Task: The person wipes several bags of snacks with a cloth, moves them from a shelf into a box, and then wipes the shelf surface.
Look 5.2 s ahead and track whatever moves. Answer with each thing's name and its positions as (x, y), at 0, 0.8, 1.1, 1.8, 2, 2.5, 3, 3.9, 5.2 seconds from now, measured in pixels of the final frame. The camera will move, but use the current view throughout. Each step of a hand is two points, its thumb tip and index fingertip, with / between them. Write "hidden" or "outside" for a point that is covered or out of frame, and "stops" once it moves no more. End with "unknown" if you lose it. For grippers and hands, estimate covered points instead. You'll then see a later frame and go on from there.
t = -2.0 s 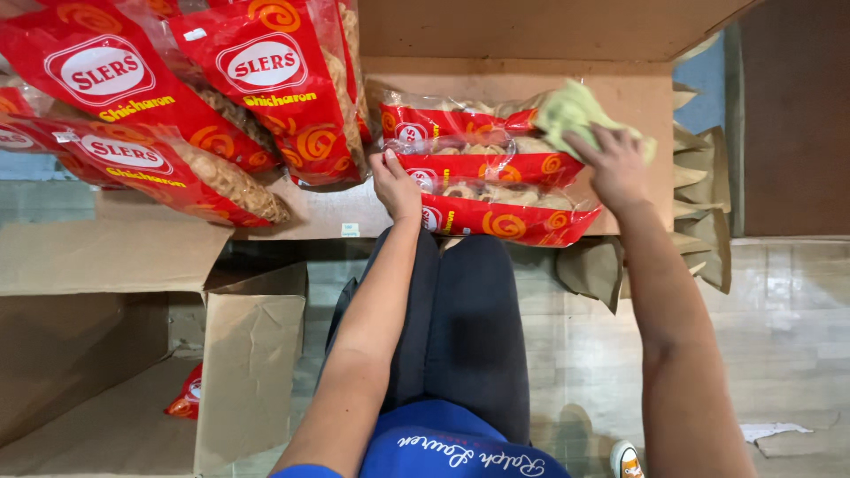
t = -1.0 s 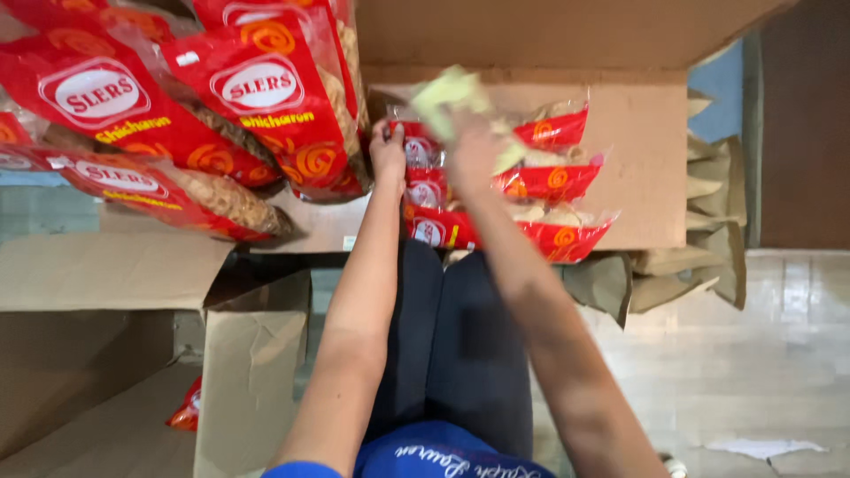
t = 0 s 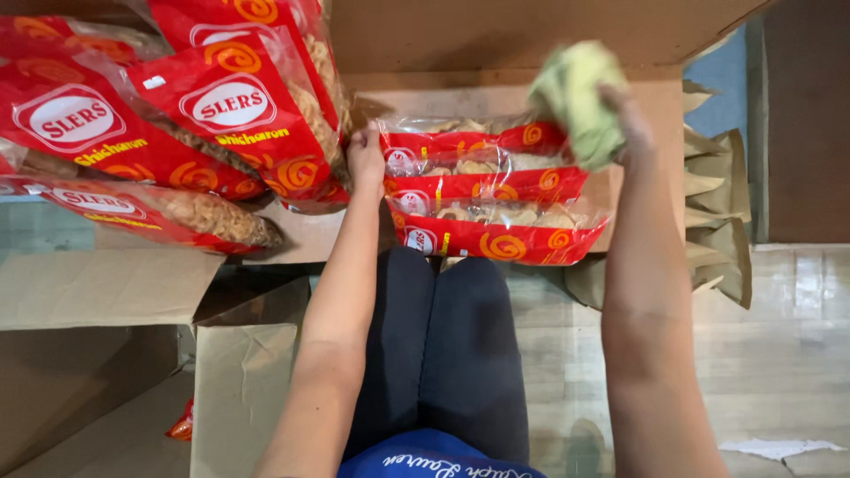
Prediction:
light green cloth: (582, 98) (606, 244) (628, 295) (399, 219) (381, 253) (534, 253) (495, 217) (618, 230) (559, 307)
red and clear chicharon bag: (497, 235) (476, 228) hidden hidden hidden hidden hidden hidden (553, 178)
red and clear chicharon bag: (486, 187) (473, 222) hidden hidden hidden hidden hidden hidden (675, 415)
red and clear chicharon bag: (473, 143) (487, 184) (494, 215) (487, 244) (486, 238) (481, 231) (481, 236) (493, 248) (493, 260)
left hand: (374, 121)/(379, 130) (384, 205)/(359, 194) (384, 237)/(392, 232) (370, 245)/(386, 236) (371, 249)/(388, 237) (362, 246)/(393, 236) (359, 243)/(399, 241) (368, 253)/(375, 235) (595, 285)/(589, 280)
right hand: (592, 85)/(593, 89) (629, 247)/(643, 231) (645, 292)/(651, 285) (381, 257)/(357, 211) (385, 302)/(335, 272) (512, 292)/(499, 265) (460, 225)/(461, 188) (634, 261)/(621, 229) (557, 309)/(558, 281)

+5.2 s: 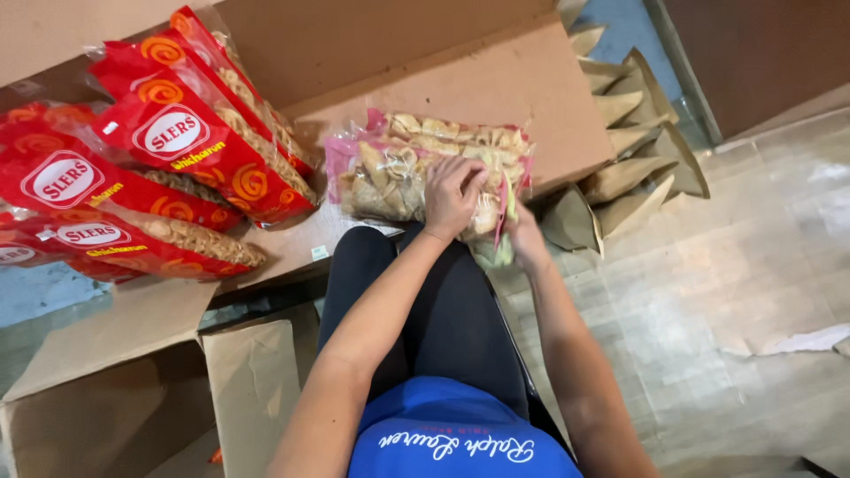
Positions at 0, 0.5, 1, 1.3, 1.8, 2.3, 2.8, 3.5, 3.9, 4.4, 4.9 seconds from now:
light green cloth: (497, 212) (586, 196) (516, 168) (511, 221) (579, 157) (484, 134) (483, 141) (548, 85) (448, 159) (490, 74) (374, 124)
red and clear chicharon bag: (418, 183) (414, 179) (417, 174) (416, 171) (408, 172) (402, 174) (399, 173) (413, 173) (400, 176) (409, 178) (410, 177)
left hand: (496, 167)/(493, 167) (495, 170)/(494, 169) (503, 179)/(500, 178) (493, 177)/(493, 176) (523, 173)/(527, 127) (521, 164)/(521, 158) (520, 161)/(519, 161) (525, 219)/(518, 178) (523, 225)/(519, 198) (362, 150)/(331, 148) (327, 147)/(329, 148)
right hand: (496, 216)/(487, 190) (581, 217)/(600, 179) (500, 210)/(491, 203) (489, 251)/(482, 246) (596, 166)/(612, 130) (507, 150)/(480, 122) (499, 170)/(484, 144) (554, 132)/(556, 87) (436, 192)/(420, 172) (491, 121)/(493, 94) (371, 155)/(349, 129)

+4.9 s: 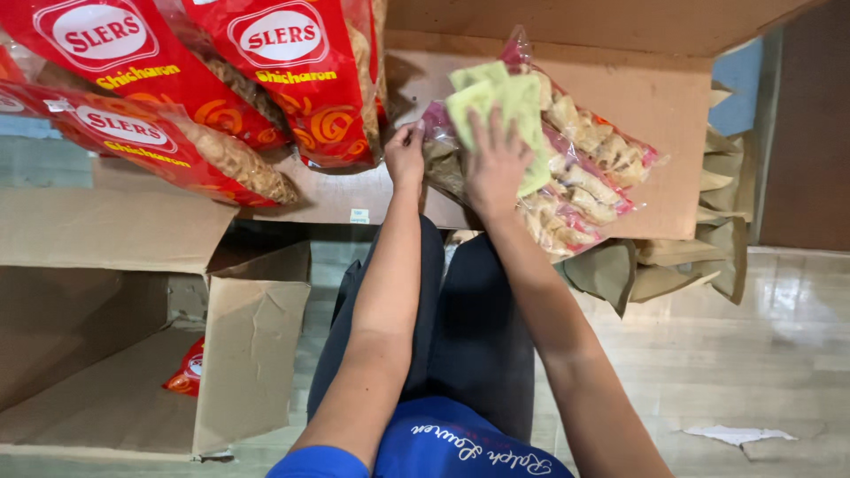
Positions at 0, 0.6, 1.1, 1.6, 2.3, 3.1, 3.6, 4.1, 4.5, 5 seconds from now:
light green cloth: (498, 117) (486, 174) (530, 123) (481, 115) (476, 130) (625, 75) (581, 97) (518, 85) (499, 82) (490, 68)
red and clear chicharon bag: (505, 189) (502, 180) (511, 181) (491, 168) (502, 167) (524, 183) (521, 180) (516, 178) (517, 183) (510, 179)
left hand: (428, 114)/(428, 115) (424, 113)/(427, 108) (455, 100)/(455, 95) (437, 93)/(445, 99) (437, 83)/(446, 96) (435, 95)/(444, 111) (432, 96)/(439, 113) (436, 94)/(441, 114) (436, 95)/(440, 114) (430, 98)/(434, 119)
right hand: (476, 147)/(468, 110) (463, 219)/(463, 205) (519, 167)/(502, 130) (422, 100)/(430, 115) (416, 116)/(426, 131) (628, 99)/(635, 73) (560, 124)/(566, 91) (474, 128)/(469, 113) (466, 134)/(471, 140) (443, 115)/(437, 91)

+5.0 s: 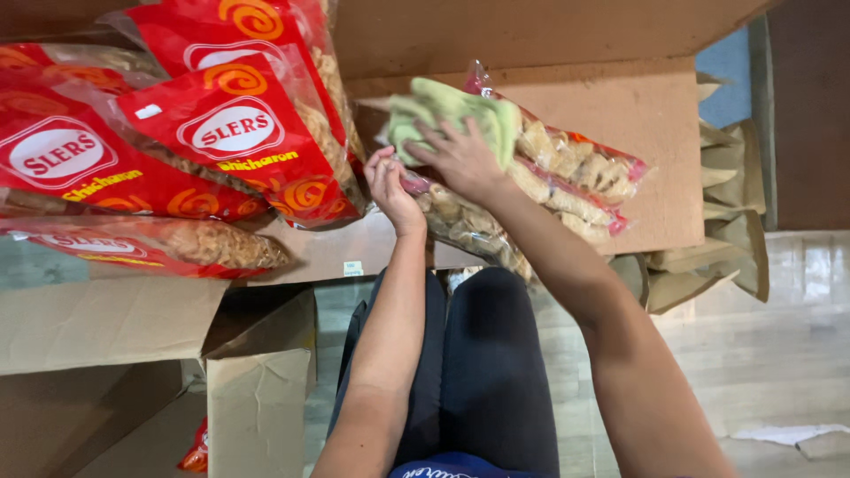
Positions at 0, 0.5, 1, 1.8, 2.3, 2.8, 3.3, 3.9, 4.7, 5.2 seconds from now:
light green cloth: (452, 119) (556, 179) (598, 183) (441, 186) (425, 187) (487, 136) (563, 178) (508, 139) (562, 123) (572, 131)
red and clear chicharon bag: (560, 146) (560, 146) (560, 146) (560, 146) (560, 146) (560, 146) (560, 146) (503, 151) (512, 171) (499, 170)
red and clear chicharon bag: (538, 193) (538, 193) (524, 190) (501, 204) (521, 217) (514, 207) (502, 210) (510, 215) stops
red and clear chicharon bag: (489, 228) (491, 232) (504, 256) stops
left hand: (395, 159)/(401, 179) (401, 166)/(401, 165) (457, 129)/(456, 133) (417, 207)/(414, 213) (415, 207)/(411, 217) (408, 201)/(404, 209) (403, 198)/(397, 207) (406, 142)/(406, 145) (402, 179)/(409, 189) (560, 203)/(555, 141)
right hand: (411, 172)/(401, 149) (552, 228)/(538, 198) (566, 209)/(570, 173) (406, 191)/(405, 190) (418, 198)/(410, 184) (495, 188)/(489, 160) (576, 224)/(555, 196) (458, 140)/(459, 123) (547, 129)/(559, 112) (560, 134)/(559, 110)

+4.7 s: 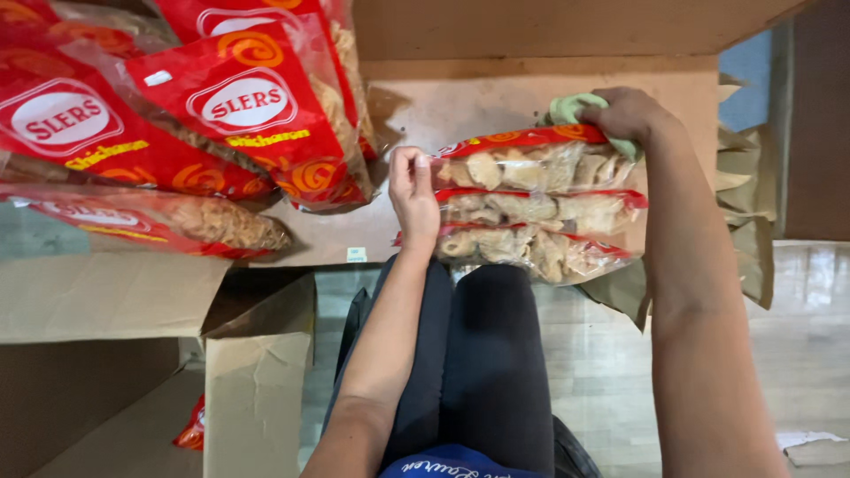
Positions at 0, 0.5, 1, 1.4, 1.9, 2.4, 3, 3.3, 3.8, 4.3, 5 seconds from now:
light green cloth: (584, 114) (594, 123) (619, 181) (629, 199) (647, 202) (640, 145) (621, 230) (578, 287) (619, 277) (590, 228) (658, 261)
red and clear chicharon bag: (531, 159) (519, 159) (526, 161) (535, 155) (541, 153) (546, 154) (547, 155) (564, 161) (590, 216) (514, 220) (526, 227)
red and clear chicharon bag: (534, 210) (534, 210) (534, 210) (534, 210) (534, 210) (534, 210) (534, 210) (534, 210) (496, 225) (503, 192) (503, 192)
red and clear chicharon bag: (525, 250) (525, 250) (525, 250) (525, 250) (525, 250) (525, 250) (525, 250) (525, 250) (508, 254) hidden hidden
left hand: (420, 161)/(426, 172) (578, 195)/(578, 131) (562, 198)/(553, 140) (600, 202)/(580, 135) (630, 188)/(623, 116) (645, 184)/(624, 144) (640, 185)/(628, 129) (644, 195)/(651, 129) (644, 302)/(670, 276) (606, 305)/(609, 298) (595, 298)/(651, 286)
right hand: (569, 119)/(582, 103) (582, 125)/(582, 100) (606, 226)/(583, 195) (628, 212)/(639, 185) (639, 186)/(645, 185) (632, 147)/(636, 118) (619, 231)/(620, 219) (595, 276)/(601, 263) (615, 266)/(644, 240) (590, 267)/(585, 230) (668, 264)/(669, 244)

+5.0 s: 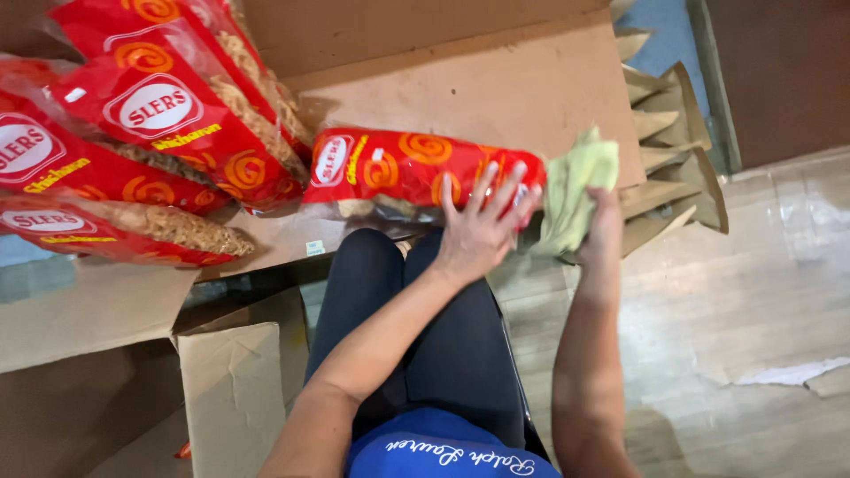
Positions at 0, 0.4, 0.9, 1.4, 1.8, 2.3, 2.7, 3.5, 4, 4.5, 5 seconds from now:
light green cloth: (575, 193) (529, 212) (472, 134) (482, 128) (436, 153) (573, 155) (471, 199) (519, 99) (499, 149) (451, 141) (524, 177)
red and clear chicharon bag: (425, 173) (439, 155) (435, 188) (424, 201) (421, 205) (422, 205) (425, 205) (423, 219) (427, 219) (428, 220) (421, 224)
red and clear chicharon bag: (396, 208) (396, 208) (396, 208) (396, 208) (396, 208) (396, 208) (396, 208) (424, 163) (424, 167) (414, 170) (413, 170)
left hand: (514, 231)/(543, 201) (507, 193)/(522, 160) (513, 277)/(519, 242) (495, 248)/(488, 211) (490, 246)/(476, 223) (468, 222)/(468, 195) (443, 206)/(447, 191) (424, 162)/(421, 138) (434, 172)/(426, 156) (459, 174)/(454, 168) (456, 183)/(454, 180)
right hand: (579, 191)/(584, 177) (496, 238)/(491, 214) (465, 154)/(460, 130) (479, 146)/(463, 127) (414, 181)/(402, 158) (579, 189)/(600, 155) (435, 240)/(443, 199) (510, 138)/(531, 108) (518, 158)/(506, 148) (455, 156)/(437, 144) (516, 196)/(521, 176)

